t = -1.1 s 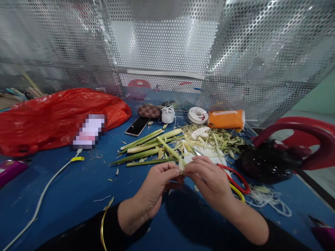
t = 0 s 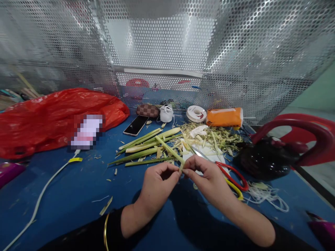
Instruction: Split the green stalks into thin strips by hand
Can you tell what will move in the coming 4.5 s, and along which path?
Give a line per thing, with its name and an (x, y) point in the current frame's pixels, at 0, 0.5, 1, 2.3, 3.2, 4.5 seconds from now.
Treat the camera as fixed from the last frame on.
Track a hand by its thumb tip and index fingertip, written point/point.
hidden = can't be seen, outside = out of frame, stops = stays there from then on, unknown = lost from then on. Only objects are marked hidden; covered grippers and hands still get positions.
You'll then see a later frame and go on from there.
red and yellow handled scissors: (223, 172) (223, 172) (223, 172) (223, 172) (223, 172) (215, 193)
small pale green stalk strip: (181, 168) (180, 166) (183, 167) (181, 167) (178, 164) (170, 163)
left hand: (183, 172)/(182, 175) (182, 169)/(181, 173) (183, 173)/(183, 173) (182, 167)/(181, 170) (181, 163)/(177, 168) (174, 161)/(173, 165)
right hand: (185, 168)/(185, 173) (186, 168)/(184, 173) (183, 167)/(182, 160) (181, 168)/(180, 171) (262, 198)/(254, 194) (215, 220)/(204, 174)

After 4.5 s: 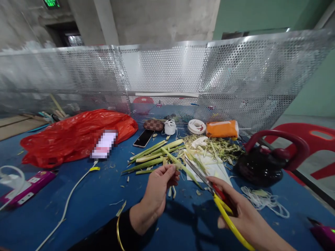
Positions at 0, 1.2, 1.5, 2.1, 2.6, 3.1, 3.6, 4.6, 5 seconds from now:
red and yellow handled scissors: (215, 195) (209, 209) (214, 187) (206, 182) (210, 182) stops
tangled white string bundle: (263, 201) (263, 201) (263, 201) (263, 201) (263, 201) (254, 194) (253, 195) (188, 181) (191, 190)
small pale green stalk strip: (175, 167) (180, 173) (180, 173) (176, 169) (205, 222) hidden hidden hidden hidden
left hand: (178, 165)/(177, 170) (185, 173)/(183, 178) (180, 171)/(180, 174) (181, 169)/(178, 172) (213, 223)/(205, 228) (216, 230)/(207, 237) (212, 212)/(205, 223) (181, 170)/(179, 173) (185, 175)/(184, 178)
right hand: (217, 219)/(205, 179) (212, 215)/(202, 190) (211, 193)/(209, 178) (211, 188)/(207, 183) (204, 217)/(202, 222) (262, 196)/(255, 192) (251, 189)/(248, 188) (239, 202)/(245, 214) (250, 181)/(248, 175)

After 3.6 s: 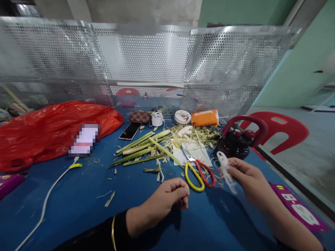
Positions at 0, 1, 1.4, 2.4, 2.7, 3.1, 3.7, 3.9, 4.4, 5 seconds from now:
tangled white string bundle: (226, 169) (172, 165) (175, 171) (177, 184) (180, 185) (179, 188) (184, 187) (184, 186) (208, 183) (192, 185)
left hand: (193, 187)/(188, 197) (166, 156)/(165, 159) (170, 160)/(169, 163) (178, 170)/(177, 172) (179, 170)/(177, 172) (178, 169)/(176, 171) (186, 177)/(182, 181) (184, 176)/(181, 180) (226, 178)/(230, 181) (194, 174)/(193, 180)
right hand: (224, 165)/(223, 165) (215, 177)/(220, 185) (223, 159)/(223, 154) (191, 166)/(194, 173) (199, 161)/(202, 166) (241, 149)/(244, 153) (332, 138)/outside (334, 140)/outside (268, 146)/(270, 152) (296, 145)/(298, 151)

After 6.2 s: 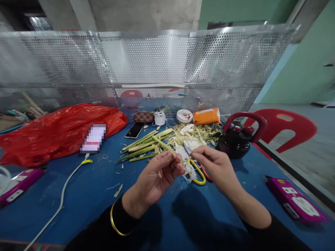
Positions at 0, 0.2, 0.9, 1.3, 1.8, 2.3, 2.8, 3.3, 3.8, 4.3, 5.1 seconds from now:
red and yellow handled scissors: (194, 163) (194, 163) (194, 163) (194, 163) (194, 163) (194, 163) (194, 163) (194, 163) (194, 163) (195, 161) (228, 167)
tangled white string bundle: (188, 170) (188, 175) (184, 170) (184, 171) (180, 168) (180, 166) (183, 169) (182, 173) stops
small pale green stalk strip: (173, 154) (173, 157) (172, 159) (169, 158) (168, 159) (167, 159) (162, 156) (135, 163) (128, 178) (129, 176) (132, 173)
left hand: (176, 154)/(177, 158) (174, 156)/(174, 158) (174, 159)/(173, 164) (171, 157)/(169, 161) (170, 159)/(169, 162) (170, 160)/(169, 163) (163, 156)/(163, 157) (137, 164)/(133, 166) (129, 179)/(124, 185) (132, 177)/(126, 183) (134, 172)/(132, 178)
right hand: (192, 153)/(191, 155) (185, 168)/(180, 168) (191, 167)/(187, 171) (196, 164)/(192, 169) (182, 171)/(178, 170) (185, 170)/(180, 172) (199, 169)/(196, 174) (223, 188)/(224, 194) (207, 161)/(205, 166) (207, 171)/(205, 167) (223, 174)/(217, 164)

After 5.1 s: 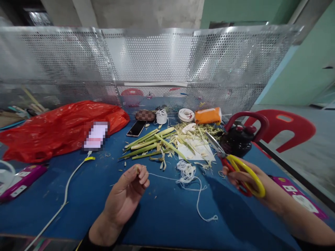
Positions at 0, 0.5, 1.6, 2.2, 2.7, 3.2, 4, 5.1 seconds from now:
red and yellow handled scissors: (231, 165) (210, 209) (208, 154) (213, 160) stops
tangled white string bundle: (186, 173) (186, 172) (187, 173) (236, 164) stops
small pale green stalk strip: (138, 169) (138, 169) (138, 166) (152, 163) (165, 148) (169, 158) (166, 156) (173, 160)
small stalk sprig with pale petals: (161, 161) (161, 161) (161, 161) (161, 161) (161, 161) (164, 159) (168, 157) (176, 157)
left hand: (140, 168)/(138, 174) (141, 168)/(135, 175) (142, 164)/(139, 171) (156, 161)/(156, 166) (168, 147)/(166, 152) (172, 158)/(171, 163) (165, 158)/(164, 161) (174, 158)/(174, 163)
right hand: (227, 172)/(221, 162) (226, 217)/(200, 218) (205, 170)/(200, 165) (244, 151)/(239, 150) (177, 151)/(172, 148) (177, 155)/(179, 161) (193, 138)/(190, 136) (179, 150)/(180, 157)

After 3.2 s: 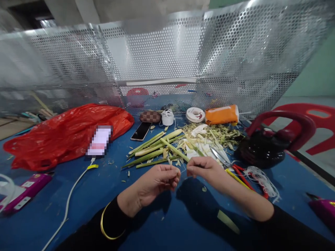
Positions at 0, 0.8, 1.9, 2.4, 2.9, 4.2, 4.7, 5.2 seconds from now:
small pale green stalk strip: (178, 172) (174, 167) (183, 175) (185, 176) (186, 177) (183, 180) (185, 181) (185, 176)
small stalk sprig with pale petals: (174, 177) (177, 168) (185, 171) (185, 174) (186, 176) (183, 179) stops
left hand: (182, 172)/(180, 178) (172, 170)/(172, 175) (184, 174)/(184, 179) (187, 178)/(187, 182) (188, 180)/(187, 183) (187, 181)/(185, 186) (188, 182)/(186, 185) (186, 176)/(182, 179)
right hand: (187, 167)/(190, 175) (207, 146)/(203, 143) (190, 163)/(192, 171) (187, 164)/(190, 174) (185, 166)/(190, 177) (185, 175)/(185, 181) (187, 175)/(187, 181) (187, 171)/(189, 175)

